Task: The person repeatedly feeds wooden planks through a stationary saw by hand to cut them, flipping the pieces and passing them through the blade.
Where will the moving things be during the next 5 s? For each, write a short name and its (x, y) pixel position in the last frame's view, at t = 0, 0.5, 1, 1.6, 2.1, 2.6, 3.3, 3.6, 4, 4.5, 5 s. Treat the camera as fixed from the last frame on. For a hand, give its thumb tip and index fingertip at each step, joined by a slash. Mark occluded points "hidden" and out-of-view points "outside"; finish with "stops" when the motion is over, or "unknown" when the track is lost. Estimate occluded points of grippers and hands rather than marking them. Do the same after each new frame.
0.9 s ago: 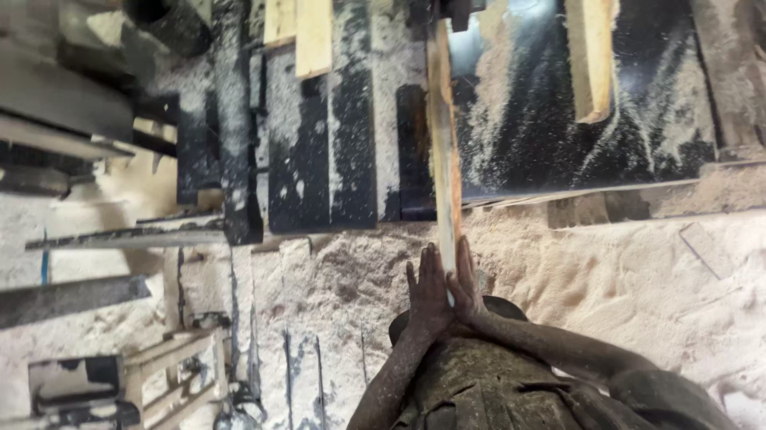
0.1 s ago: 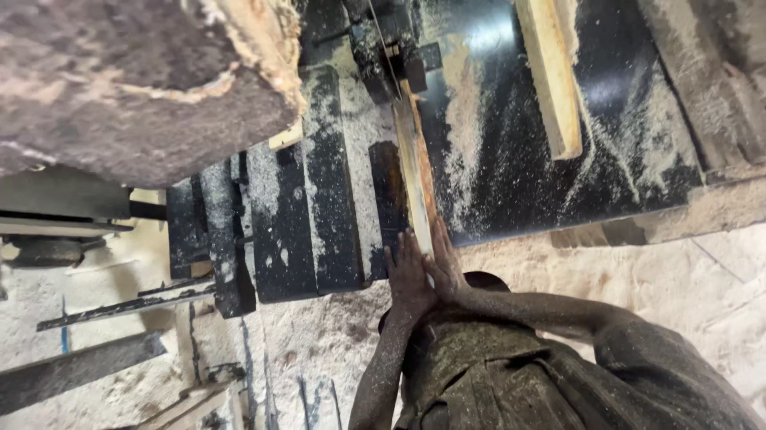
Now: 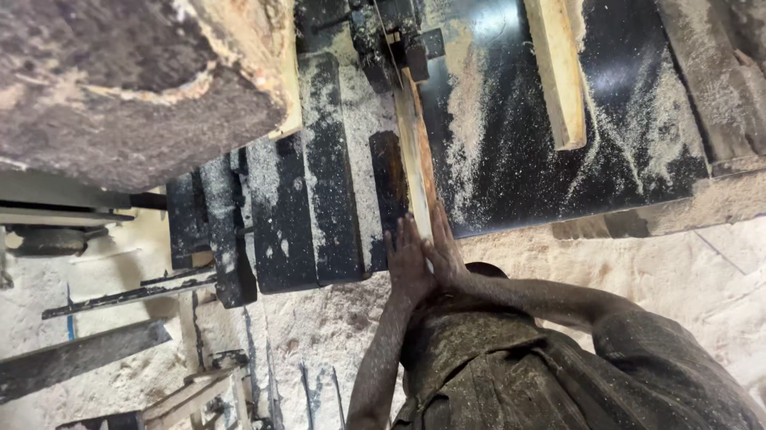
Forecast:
thin pale plank with bark edge: (414, 161) (403, 121) (400, 113) hidden hidden hidden hidden hidden hidden hidden hidden
long yellowish wooden plank: (557, 69) (557, 69) (502, 124) (430, 353) (413, 349) (408, 281) (407, 262) (413, 243) (415, 205) (422, 172) (444, 142)
left hand: (428, 247)/(408, 220) (426, 179)/(396, 142) (461, 238)/(423, 212) outside outside outside/(448, 401) (451, 427)/(442, 383) (444, 399)/(438, 361) (456, 364)/(431, 315) (457, 311)/(413, 271) (457, 279)/(417, 230)
right hand: (427, 242)/(439, 209) (423, 139)/(446, 100) (493, 199)/(522, 168) outside/(473, 399) outside/(456, 382) (412, 403)/(448, 333) (410, 383)/(447, 312) (408, 352)/(445, 292) (412, 311)/(449, 258) (414, 265)/(448, 221) (420, 224)/(453, 185)

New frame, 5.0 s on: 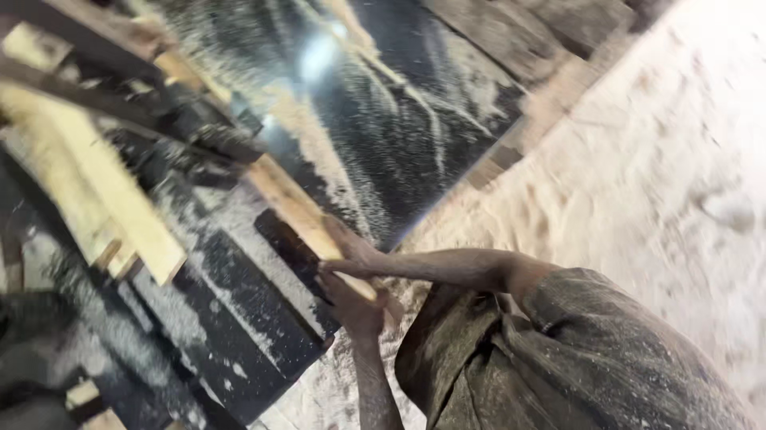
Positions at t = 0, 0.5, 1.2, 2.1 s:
long yellowish wooden plank: (285, 197) (291, 186) (278, 142) hidden
knotty orange-brown wooden plank: hidden outside outside (514, 300)
left hand: (388, 285)/(328, 272) (362, 262)/(306, 253) (379, 246)/(332, 242) (570, 382)/(557, 361)
right hand: (325, 266)/(331, 215) (517, 38)/outside (491, 29)/outside (577, 388)/(566, 324)

